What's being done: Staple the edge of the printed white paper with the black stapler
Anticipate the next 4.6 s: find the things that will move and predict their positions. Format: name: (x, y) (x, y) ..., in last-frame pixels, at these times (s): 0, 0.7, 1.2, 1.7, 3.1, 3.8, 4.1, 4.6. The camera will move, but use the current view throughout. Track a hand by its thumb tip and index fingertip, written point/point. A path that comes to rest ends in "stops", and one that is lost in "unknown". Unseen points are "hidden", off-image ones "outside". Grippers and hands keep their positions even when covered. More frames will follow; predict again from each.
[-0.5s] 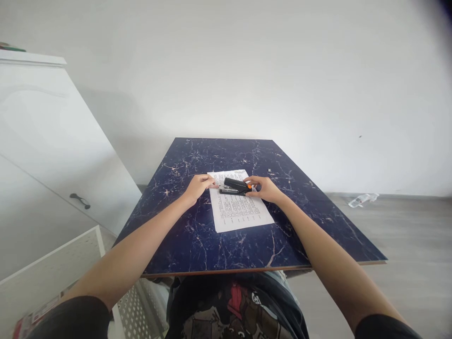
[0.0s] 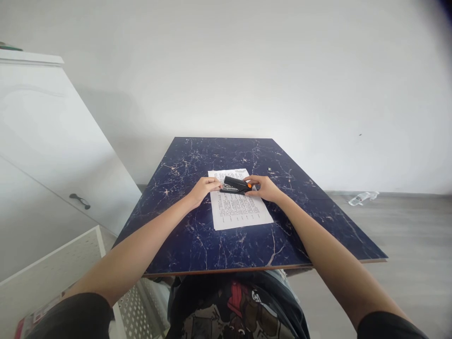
black stapler with orange button: (237, 186) (237, 185) (258, 188) (287, 194) (287, 193) (287, 193) (287, 193) (273, 193)
printed white paper: (238, 202) (238, 202) (260, 203) (288, 208) (290, 206) (290, 206) (290, 206) (274, 208)
left hand: (222, 183)/(221, 188) (220, 179)/(218, 184) (218, 180)/(217, 185) (220, 182)/(217, 187) (227, 210)/(214, 212) (227, 209)/(215, 210) (250, 241)/(235, 242) (279, 322)/(264, 315)
right hand: (246, 194)/(243, 182) (246, 194)/(241, 181) (267, 197)/(260, 189) (297, 202)/(293, 196) (225, 197)/(233, 205) (232, 202)/(241, 205) (282, 185)/(286, 179) (278, 196)/(278, 189)

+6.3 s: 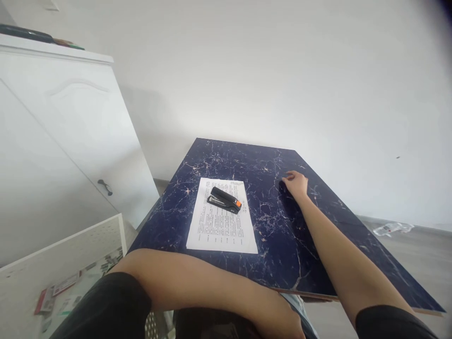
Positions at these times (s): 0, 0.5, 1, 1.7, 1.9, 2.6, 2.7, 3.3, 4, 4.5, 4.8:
black stapler with orange button: (224, 201) (224, 201) (224, 201) (224, 201) (224, 201) (240, 195) (247, 195) (278, 184) (301, 213) (296, 216) (296, 215)
printed white paper: (222, 216) (222, 216) (222, 216) (222, 216) (222, 216) (242, 213) (249, 212) (250, 210) (248, 204) stops
left hand: outside outside outside outside outside outside outside (320, 293)/(296, 288) (281, 243)/(272, 226) (275, 230)/(271, 220) (280, 239)/(281, 228)
right hand: (283, 178)/(284, 175) (216, 171)/(215, 167) (211, 165)/(212, 165) (254, 188)/(256, 192) (250, 187)/(252, 192) (242, 200)/(241, 190) (249, 200)/(248, 190) (278, 187)/(278, 177) (303, 217)/(296, 204) (297, 221)/(289, 207) (295, 220)/(287, 206)

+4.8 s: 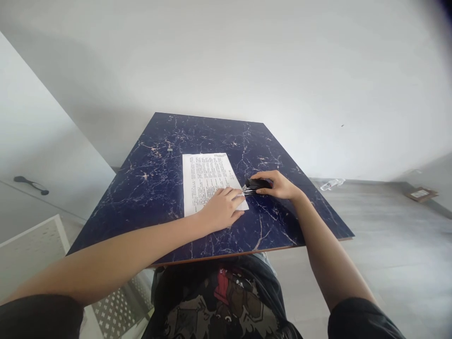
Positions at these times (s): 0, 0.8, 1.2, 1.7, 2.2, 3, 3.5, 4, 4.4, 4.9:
black stapler with orange button: (258, 186) (256, 184) (253, 184) (249, 185) (249, 185) (248, 185) (248, 186) (247, 188) (246, 188) (250, 185)
right hand: (256, 191)/(250, 179) (248, 185)/(244, 180) (250, 176)/(244, 178) (247, 176)/(247, 185) (247, 176)/(248, 185) (247, 176)/(249, 186) (247, 176)/(248, 186) (243, 178)/(248, 187) (242, 179)/(246, 185) (251, 173)/(251, 184)

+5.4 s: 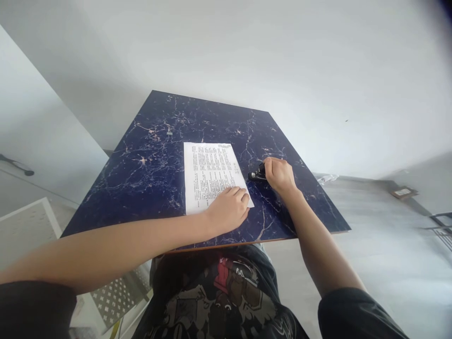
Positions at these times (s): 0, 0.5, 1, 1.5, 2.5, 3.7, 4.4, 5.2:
black stapler with orange button: (261, 172) (269, 170) (241, 151) (223, 161) (226, 162) (227, 165) (224, 164) (218, 153)
printed white paper: (213, 176) (225, 170) (230, 180) (233, 182) (236, 186) stops
left hand: (250, 207)/(247, 199) (251, 196)/(254, 189) (206, 169)/(205, 161) (204, 166)/(205, 159) (211, 166)/(212, 158) (204, 160)/(206, 158) (205, 170)/(206, 166) (189, 134)/(204, 142)
right hand: (266, 157)/(264, 170) (265, 176)/(267, 168) (241, 156)/(244, 153) (224, 165)/(227, 162) (241, 160)/(233, 156) (239, 157)/(234, 156) (231, 170)/(231, 164) (231, 157)/(220, 155)

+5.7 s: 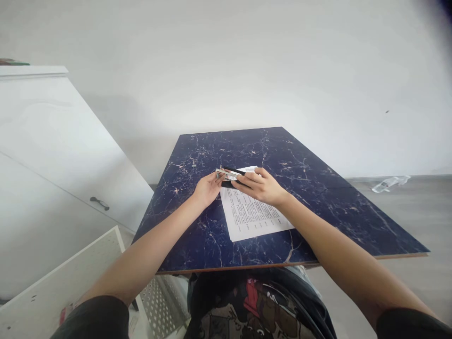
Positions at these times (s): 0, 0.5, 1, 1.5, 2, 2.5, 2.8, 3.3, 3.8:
black stapler with orange button: (233, 177) (245, 170) (245, 182) (245, 181) (239, 179) stops
left hand: (218, 171)/(222, 171) (207, 165)/(210, 162) (238, 184)/(238, 178) (241, 186)/(232, 179) (241, 186)/(237, 181) (203, 170)/(203, 165) (201, 172)/(199, 165) (196, 173)/(203, 171) (206, 170)/(208, 169)
right hand: (244, 185)/(230, 187) (247, 174)/(248, 167) (240, 187)/(242, 180) (244, 192)/(238, 186) (239, 188)/(234, 187) (278, 166)/(277, 163) (283, 166)/(281, 163) (283, 165)/(279, 162) (280, 166)/(275, 165)

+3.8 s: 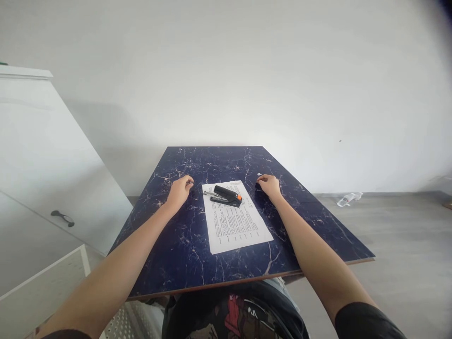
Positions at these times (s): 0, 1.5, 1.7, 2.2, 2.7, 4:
left hand: (192, 184)/(195, 183) (212, 196)/(212, 192) (211, 197)/(212, 193) (201, 180)/(202, 188) (210, 191)/(212, 186) (204, 193)/(205, 196)
right hand: (261, 182)/(257, 181) (257, 183)/(254, 182) (257, 183)/(254, 182) (238, 186)/(235, 184) (227, 197)/(225, 193) (235, 205)/(236, 200)

